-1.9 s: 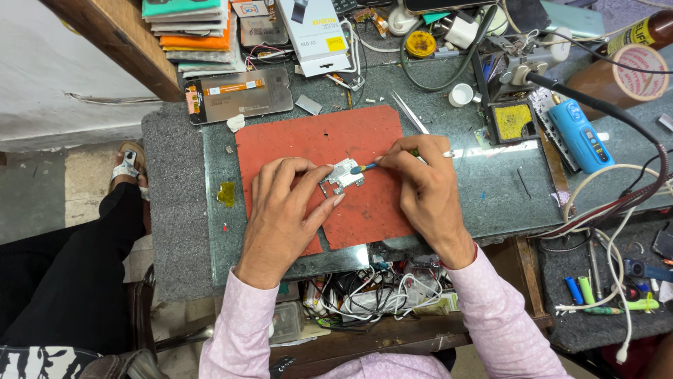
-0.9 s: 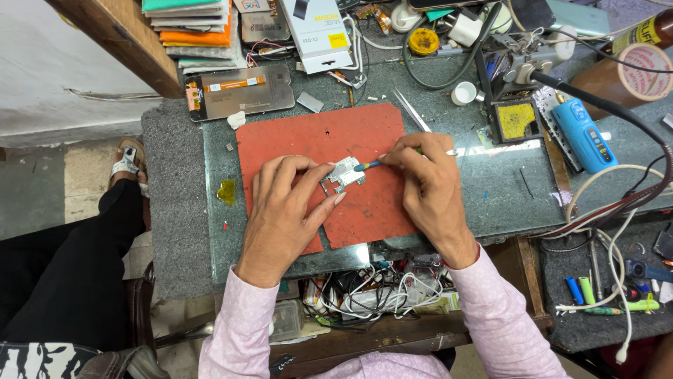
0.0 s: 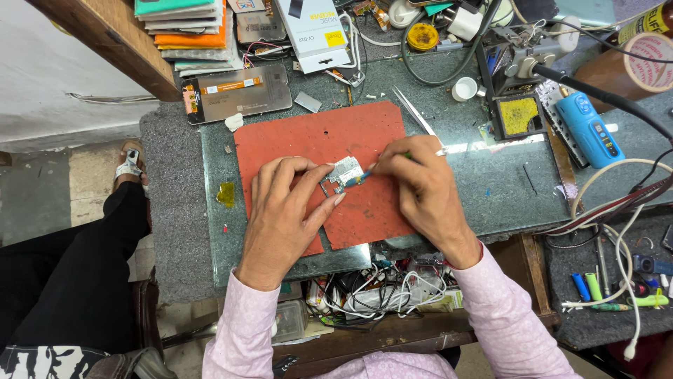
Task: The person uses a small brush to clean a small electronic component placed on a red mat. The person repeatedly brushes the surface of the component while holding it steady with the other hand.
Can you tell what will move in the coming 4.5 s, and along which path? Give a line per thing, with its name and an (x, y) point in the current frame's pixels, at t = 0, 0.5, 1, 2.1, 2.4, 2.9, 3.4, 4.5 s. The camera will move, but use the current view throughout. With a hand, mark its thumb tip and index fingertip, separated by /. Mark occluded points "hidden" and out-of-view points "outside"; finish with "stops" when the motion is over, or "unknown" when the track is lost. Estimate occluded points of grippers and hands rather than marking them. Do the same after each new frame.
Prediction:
right hand: (410, 174)/(383, 164) (402, 175)/(377, 166) (394, 177)/(371, 169) (405, 174)/(381, 165) (409, 174)/(384, 165) (403, 174)/(381, 165) (396, 179)/(373, 172) (396, 180)/(374, 174)

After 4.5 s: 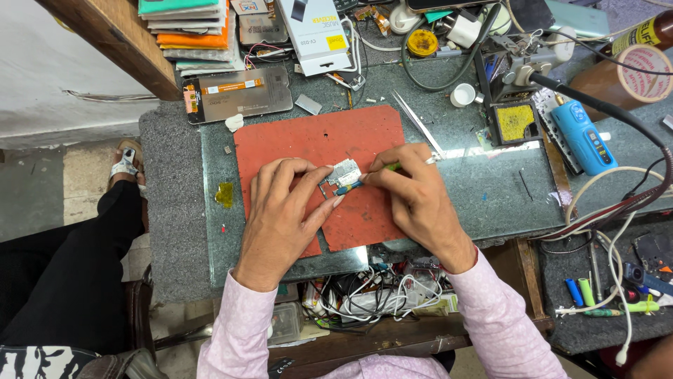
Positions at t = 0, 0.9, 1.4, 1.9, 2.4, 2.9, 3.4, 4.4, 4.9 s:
small green-handled brush with blue tip: (384, 169) (395, 161) (395, 159) (390, 164) (385, 169) (383, 169) (395, 162) (398, 160) (402, 158)
right hand: (396, 180)/(373, 174) (403, 176)/(379, 166) (401, 174)/(378, 165) (399, 177)/(375, 167) (397, 180)/(373, 172) (393, 182)/(369, 174) (398, 177)/(374, 169) (406, 174)/(380, 166) (409, 172)/(385, 163)

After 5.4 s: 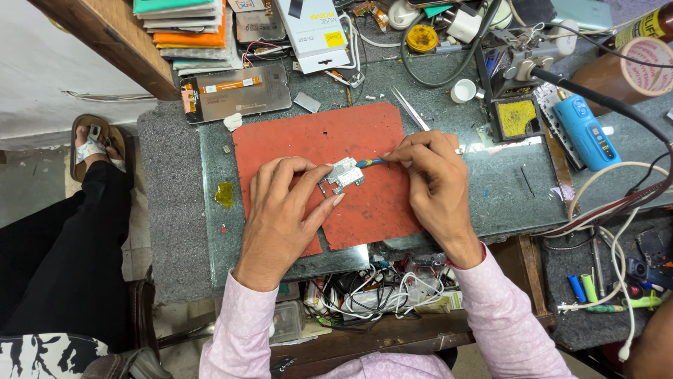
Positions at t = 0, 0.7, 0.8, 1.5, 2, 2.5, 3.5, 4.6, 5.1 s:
small green-handled brush with blue tip: (406, 157) (401, 164) (401, 163) (400, 160) (396, 164) (394, 163) (393, 161) (391, 161) (388, 163)
small phone circuit board with silver shields: (342, 176) (344, 189) (343, 190) (343, 191) (348, 194) stops
left hand: (339, 203)/(330, 169) (354, 219)/(323, 195) (354, 220)/(323, 197) (353, 225)/(334, 168) (354, 226)/(337, 164) stops
right hand: (413, 163)/(392, 159) (394, 170)/(381, 157) (394, 169)/(381, 158) (402, 167)/(386, 155) (400, 173)/(377, 163) (399, 174)/(374, 165) (399, 174)/(374, 166) (398, 176)/(371, 167) (394, 178)/(368, 171)

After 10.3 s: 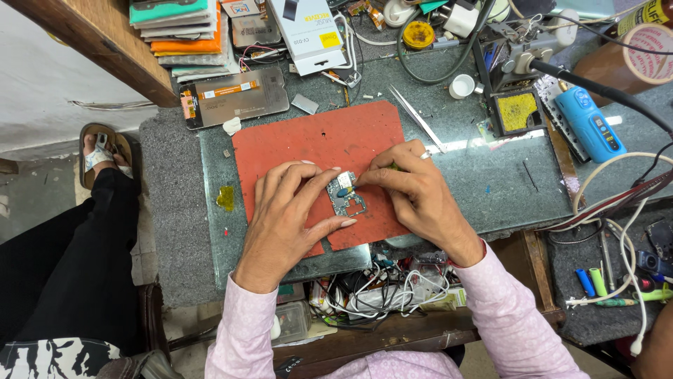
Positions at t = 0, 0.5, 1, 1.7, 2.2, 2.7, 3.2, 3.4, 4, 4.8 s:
small green-handled brush with blue tip: (383, 172) (398, 158) (396, 164) (399, 159) (393, 165) (380, 171) (393, 163) (395, 162) (394, 163) (377, 176)
small phone circuit board with silver shields: (346, 195) (343, 191) (344, 194) (341, 183) (339, 182) stops
left hand: (351, 227)/(336, 171) (344, 220)/(334, 167) (342, 215)/(330, 170) (335, 208)/(326, 172) (332, 208)/(324, 172) stops
right hand: (392, 183)/(364, 176) (400, 167)/(378, 157) (406, 172)/(378, 165) (408, 172)/(382, 166) (404, 178)/(378, 172) (388, 181)/(366, 177) (397, 175)/(374, 171) (396, 176)/(374, 172) (398, 173)/(374, 169) (387, 186)/(365, 182)

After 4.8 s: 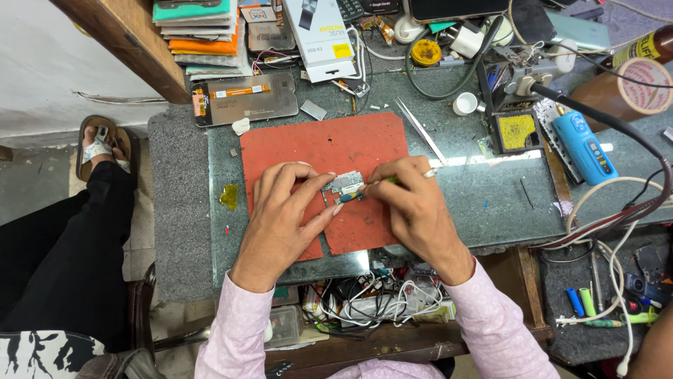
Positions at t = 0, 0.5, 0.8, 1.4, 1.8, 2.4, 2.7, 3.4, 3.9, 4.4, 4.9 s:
small green-handled brush with blue tip: (385, 182) (394, 178) (399, 174) (388, 180) (389, 181) (391, 176) (385, 177) (388, 173) (392, 168) (395, 167) (387, 174)
right hand: (393, 193)/(373, 187) (395, 190)/(375, 185) (399, 189)/(377, 183) (392, 192)/(372, 188) (395, 194)/(372, 188) (397, 191)/(371, 182) (390, 192)/(365, 182) (397, 188)/(369, 177) (395, 184)/(371, 175) (401, 185)/(375, 173) (397, 186)/(370, 177)

